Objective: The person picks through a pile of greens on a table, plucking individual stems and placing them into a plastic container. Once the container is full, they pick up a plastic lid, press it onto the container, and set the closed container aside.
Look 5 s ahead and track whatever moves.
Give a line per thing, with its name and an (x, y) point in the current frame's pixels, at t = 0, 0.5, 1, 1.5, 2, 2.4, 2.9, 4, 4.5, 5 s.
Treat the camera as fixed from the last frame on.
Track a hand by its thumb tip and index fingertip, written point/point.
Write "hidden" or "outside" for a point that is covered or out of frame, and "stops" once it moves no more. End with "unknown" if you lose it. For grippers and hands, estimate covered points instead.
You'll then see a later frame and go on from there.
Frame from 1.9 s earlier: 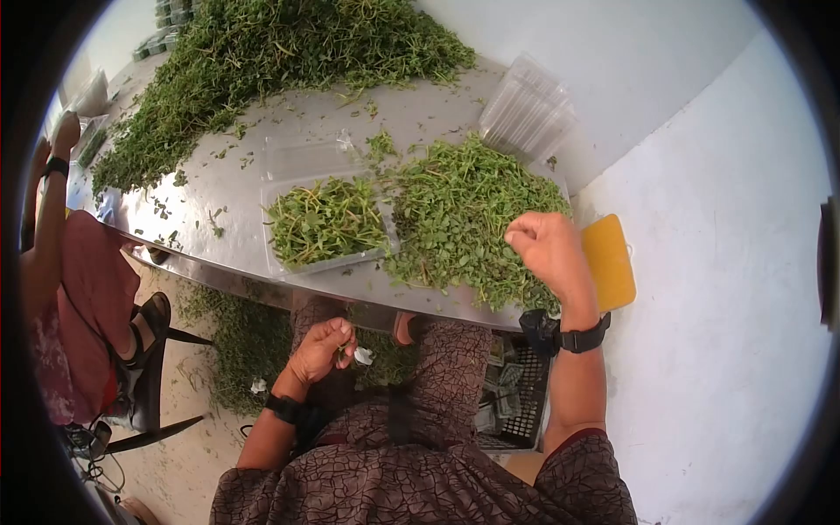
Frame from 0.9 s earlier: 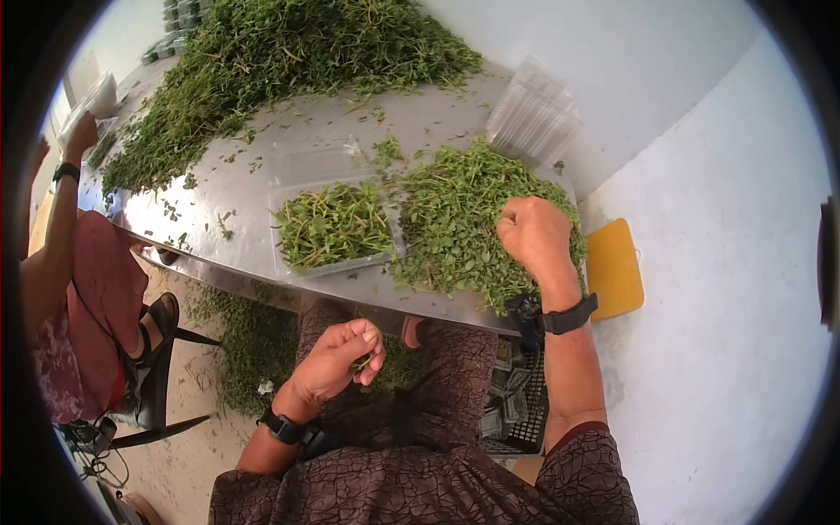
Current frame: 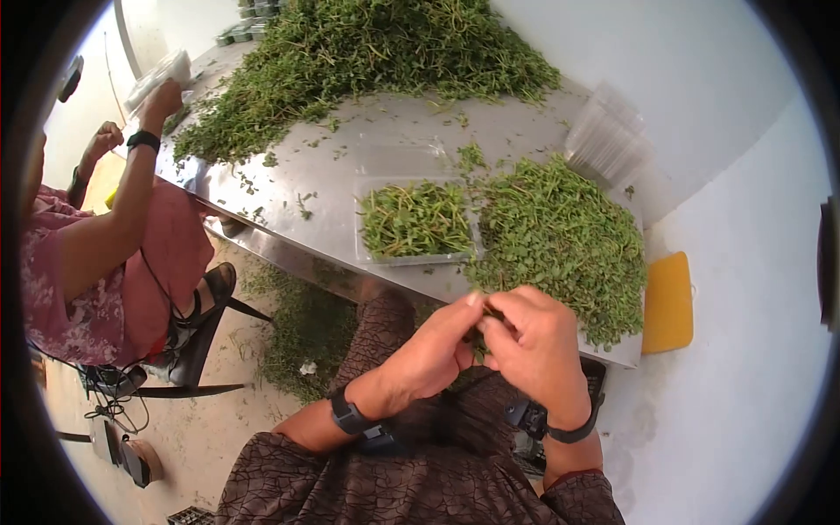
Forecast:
small bunch of green stems: (478, 331) (399, 201) hidden hidden hidden hidden hidden hidden hidden hidden
leafy green sprig: hidden hidden hidden hidden hidden hidden hidden (508, 284) (465, 358) (506, 302)
left hand: (474, 290)/(511, 306) (413, 206)/(428, 190) (373, 251)/(375, 203) (367, 276)/(377, 252) (381, 277)/(399, 238) (406, 265)/(408, 242) (399, 270)/(399, 247) (441, 308)/(468, 265) (434, 363)/(451, 349) (357, 236)/(371, 230)
right hand: (490, 320)/(487, 307) (509, 315)/(512, 299) (524, 310)/(527, 296) (431, 300)/(446, 260) (436, 261)/(435, 249) (535, 209)/(535, 190) (581, 212)/(570, 206) (512, 285)/(508, 288) (475, 361)/(472, 358) (511, 303)/(513, 293)

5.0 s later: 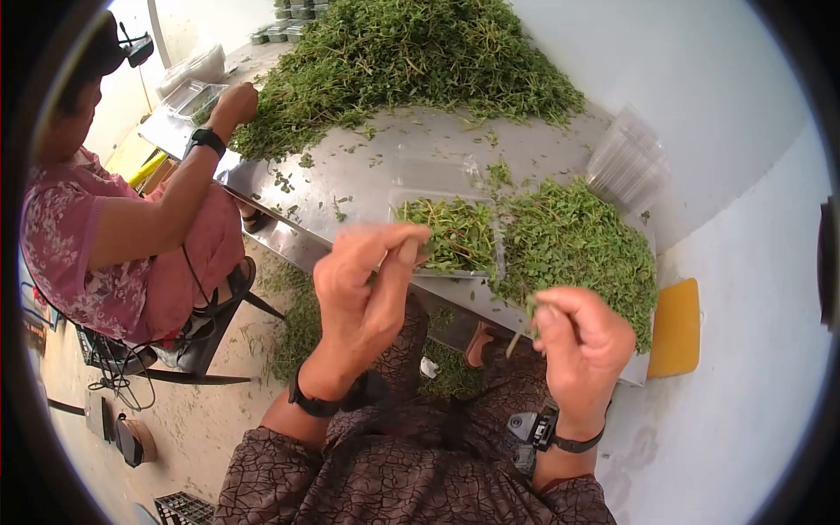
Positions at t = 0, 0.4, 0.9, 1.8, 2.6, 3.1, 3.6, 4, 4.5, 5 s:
leafy green sprig: hidden hidden hidden (545, 201) (592, 197) (514, 195) hidden hidden hidden hidden
left hand: (399, 239)/(413, 234) (396, 228)/(403, 203) (466, 265)/(471, 227) (443, 353)/(449, 335) (453, 348)/(458, 335) (439, 341)/(444, 333) (388, 299)/(394, 290) (421, 251)/(436, 212) (436, 241)/(429, 224) (449, 251)/(444, 228)
right hand: (535, 310)/(537, 301) (519, 258)/(524, 230) (475, 284)/(478, 255) (538, 217)/(543, 205) (593, 198)/(582, 196) (518, 201)/(510, 202) (470, 203)/(467, 180) (483, 232)/(476, 206) (495, 251)/(491, 226) (464, 261)/(469, 240)

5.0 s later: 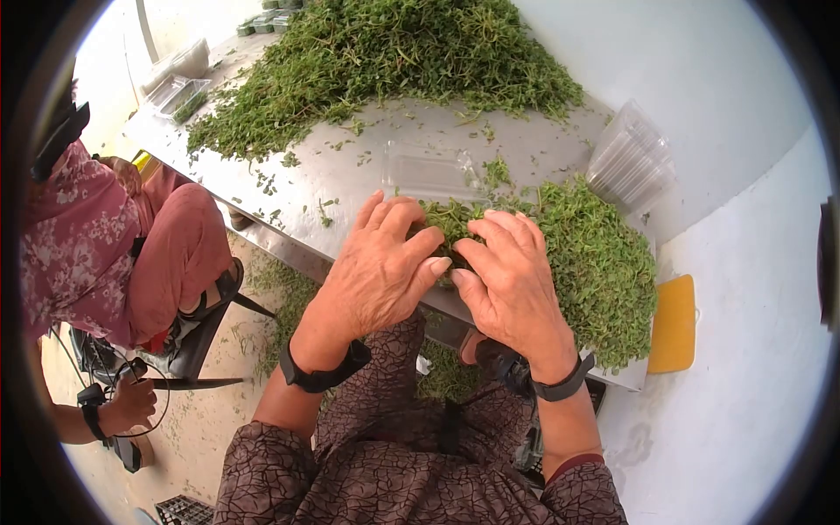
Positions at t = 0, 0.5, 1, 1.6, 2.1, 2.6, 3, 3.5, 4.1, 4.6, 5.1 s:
left hand: (444, 263)/(438, 237) (427, 251)/(417, 235) (440, 255)/(427, 240) (413, 280)/(415, 246) (353, 255)/(363, 224) (434, 303)/(433, 229) (422, 301)/(416, 256) (389, 308)/(374, 230) (412, 286)/(415, 223) (416, 312)/(415, 257) (413, 295)/(410, 254)
right hand: (460, 272)/(466, 249) (485, 259)/(483, 244) (475, 244)/(476, 230) (517, 290)/(514, 258) (496, 283)/(499, 252) (470, 279)/(479, 243) (468, 280)/(483, 246) (491, 273)/(499, 234) (450, 302)/(456, 261) (441, 287)/(436, 261) (453, 292)/(447, 262)

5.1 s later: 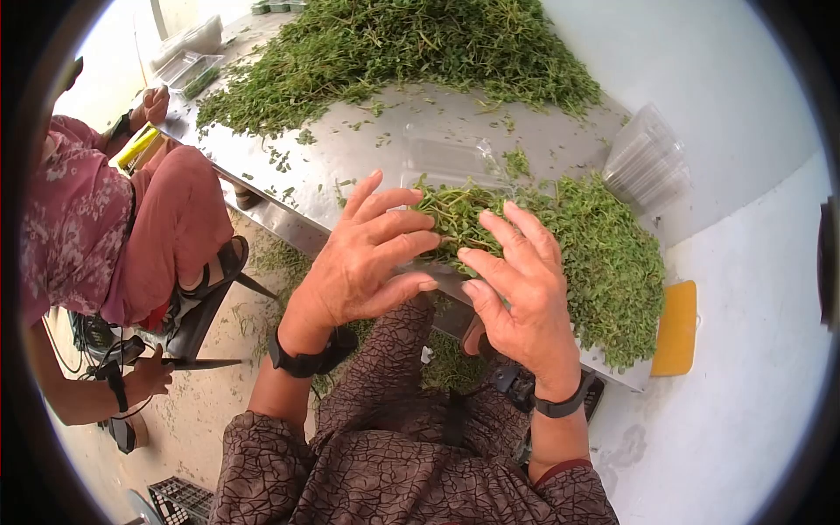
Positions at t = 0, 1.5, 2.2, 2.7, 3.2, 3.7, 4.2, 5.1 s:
leafy green sprig: hidden (587, 206) (624, 206) (611, 186) (491, 178) hidden hidden hidden
left hand: (435, 284)/(433, 242) (379, 261)/(395, 239) (380, 257)/(394, 245) (378, 256)/(391, 235) (395, 242)/(407, 206) (385, 240)/(394, 205) (450, 267)/(451, 223) (444, 233)/(443, 192)
right hand: (475, 283)/(471, 252) (593, 209)/(588, 204) (628, 205)/(624, 205) (620, 190)/(608, 182) (502, 182)/(484, 176) (521, 216)/(518, 190) (493, 200)/(475, 172) (517, 212)/(509, 192)

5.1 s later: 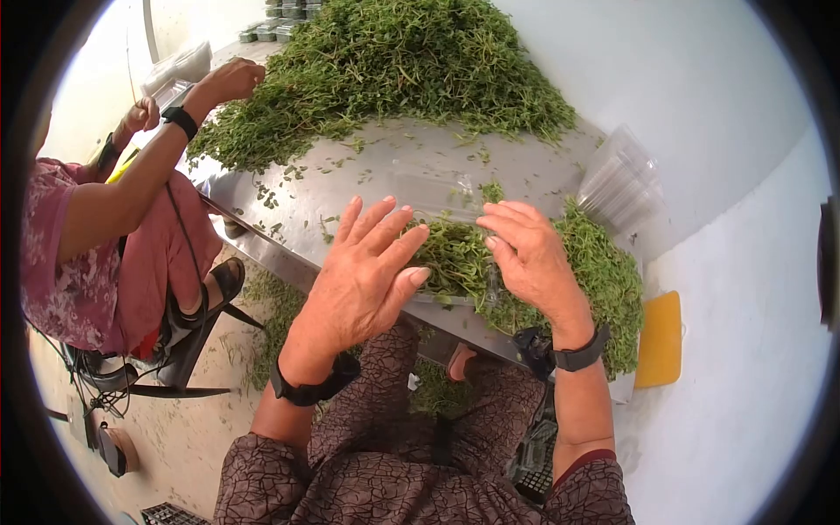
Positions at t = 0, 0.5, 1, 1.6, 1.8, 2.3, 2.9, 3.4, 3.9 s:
leafy green sprig: hidden hidden hidden (580, 225) (580, 223) (495, 238) hidden hidden hidden
left hand: (420, 266)/(419, 227) (384, 268)/(389, 235) (364, 282)/(378, 259) (357, 287)/(375, 264) (364, 290)/(372, 267) (355, 289)/(366, 265) (367, 280)/(377, 258) (394, 322)/(407, 317) (363, 240)/(349, 213)
right hand: (490, 241)/(482, 223) (561, 232)/(555, 216) (547, 253)/(547, 233) (585, 234)/(581, 234) (590, 233)/(584, 228) (510, 231)/(505, 217) (500, 300)/(508, 275) (511, 293)/(518, 267) (510, 301)/(517, 278)

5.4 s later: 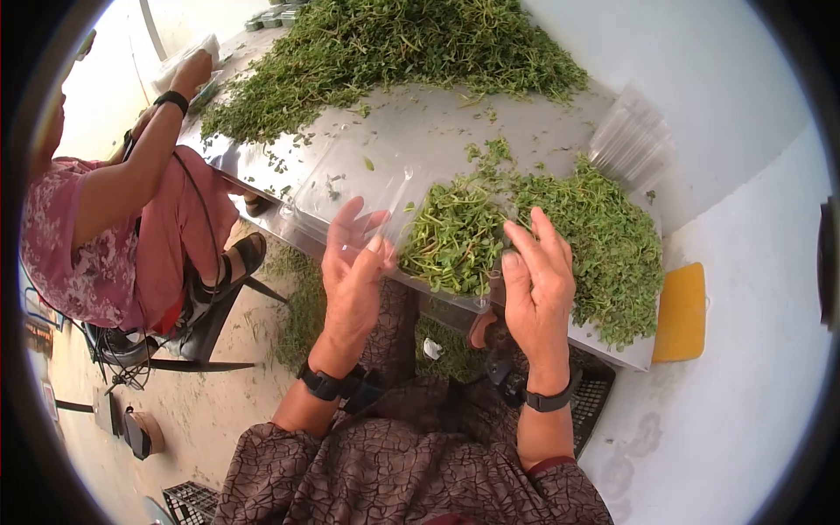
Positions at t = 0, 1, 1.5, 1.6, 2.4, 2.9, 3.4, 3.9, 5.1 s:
clear plastic clamshell container: (417, 226) (418, 220) (426, 215) (430, 208) stops
left hand: (375, 238)/(359, 200) (367, 227)/(371, 209) (437, 309)/(422, 252) (453, 316)/(463, 243) (465, 313)/(463, 245) (466, 307)/(460, 241) (464, 309)/(458, 243) (462, 303)/(459, 243) (413, 275)/(431, 238)
right hand: (506, 251)/(512, 224) (469, 268)/(472, 231) (468, 266)/(476, 237) (468, 267)/(478, 238) (486, 214)/(493, 184) (484, 225)/(490, 212) (496, 212)/(505, 187) (471, 225)/(478, 207) (542, 226)/(541, 229)

